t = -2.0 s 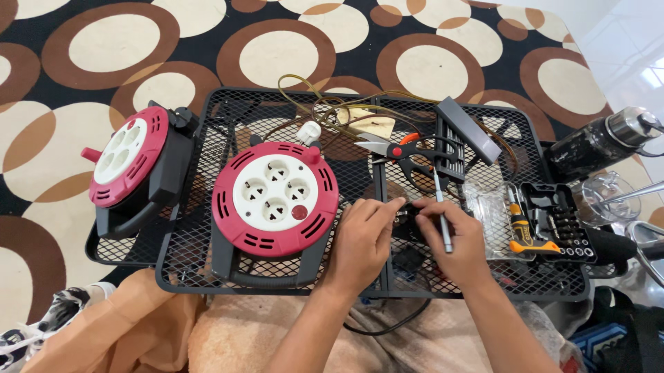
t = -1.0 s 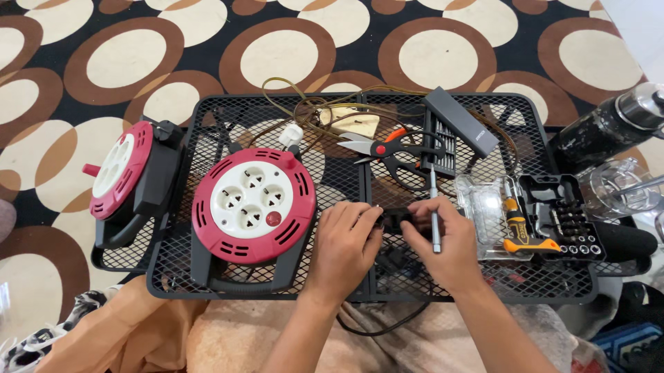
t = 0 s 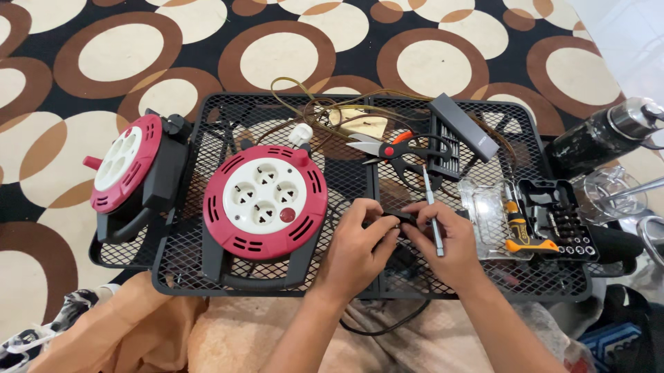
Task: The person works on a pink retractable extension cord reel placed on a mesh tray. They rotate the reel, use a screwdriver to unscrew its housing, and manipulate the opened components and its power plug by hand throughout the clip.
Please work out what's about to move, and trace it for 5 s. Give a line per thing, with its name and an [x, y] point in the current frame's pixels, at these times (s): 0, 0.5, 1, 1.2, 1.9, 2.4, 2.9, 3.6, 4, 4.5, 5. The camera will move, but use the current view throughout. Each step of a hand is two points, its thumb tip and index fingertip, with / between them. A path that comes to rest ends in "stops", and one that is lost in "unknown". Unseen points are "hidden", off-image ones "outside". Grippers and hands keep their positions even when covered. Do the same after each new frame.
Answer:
silver precision screwdriver: [433, 212] [431, 215] [416, 218] [413, 218] [389, 220] [398, 205] [401, 209] [417, 218] [416, 218] [404, 224] [410, 221]
black power plug: [400, 220] [399, 220] [386, 224] [382, 225] [363, 226] [371, 217] [373, 220] [389, 227] stops
left hand: [397, 234]/[395, 221] [390, 236]/[399, 226] [375, 227]/[377, 216] [370, 229]/[372, 219] [357, 222]/[351, 217] [363, 210]/[358, 206] [365, 214]/[361, 209] [383, 222]/[382, 220] stops
right hand: [407, 228]/[422, 227] [410, 230]/[418, 224] [398, 233]/[402, 228] [393, 232]/[400, 228] [371, 240]/[377, 228] [380, 227]/[386, 217] [382, 231]/[387, 220] [399, 236]/[397, 219] [400, 236]/[394, 216] [394, 241]/[394, 223] [390, 247]/[384, 215]

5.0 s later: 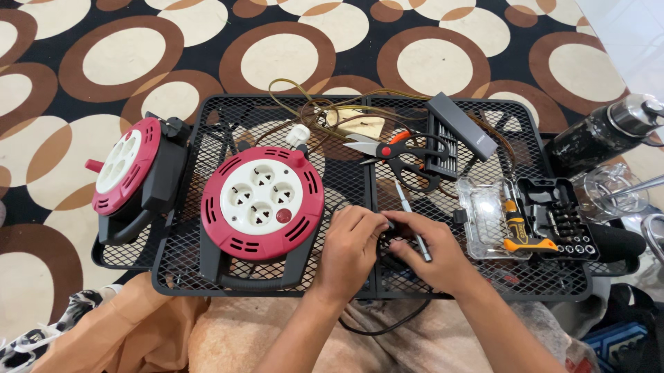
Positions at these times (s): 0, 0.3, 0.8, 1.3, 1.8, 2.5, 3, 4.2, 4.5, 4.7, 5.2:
silver precision screwdriver: [412, 221] [404, 222] [422, 219] [428, 219] [421, 214] [396, 227] [400, 225] [455, 214] stops
black power plug: [389, 231] [392, 232] [409, 226] [412, 226] [399, 226] [378, 230] [379, 230] [426, 208] stops
left hand: [383, 227]/[383, 223] [386, 229]/[387, 225] [404, 225]/[404, 207] [409, 223]/[406, 212] [397, 225]/[391, 220] [373, 216]/[369, 210] [374, 213]/[369, 207] [407, 210]/[416, 195] [404, 214]/[419, 196] stops
right hand: [391, 247]/[385, 215] [390, 246]/[387, 214] [410, 237]/[409, 212] [411, 241]/[412, 215] [394, 246]/[409, 222] [378, 255]/[388, 234] [380, 248]/[395, 232] [435, 226]/[447, 221] [435, 224]/[449, 218] stops

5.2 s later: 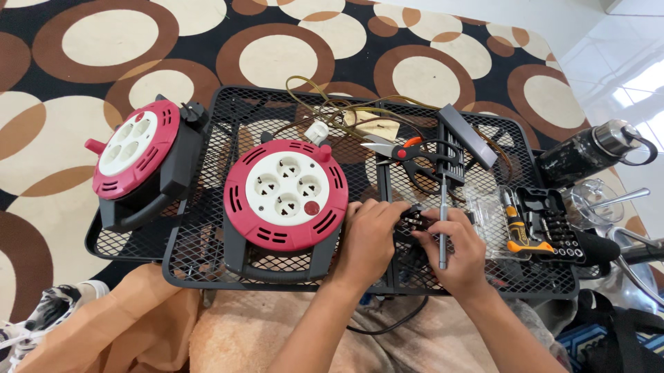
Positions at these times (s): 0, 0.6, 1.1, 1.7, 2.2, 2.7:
silver precision screwdriver: [443, 223] [446, 223] [431, 221] [409, 219] stops
black power plug: [413, 219] [413, 219] [400, 217] [381, 217] stops
left hand: [389, 223]/[408, 206] [387, 226]/[408, 209] [387, 231]/[395, 206] [371, 226]/[376, 204] stops
right hand: [416, 231]/[433, 228] [420, 228]/[434, 226] [404, 227]/[422, 225] [385, 227]/[401, 220] stops

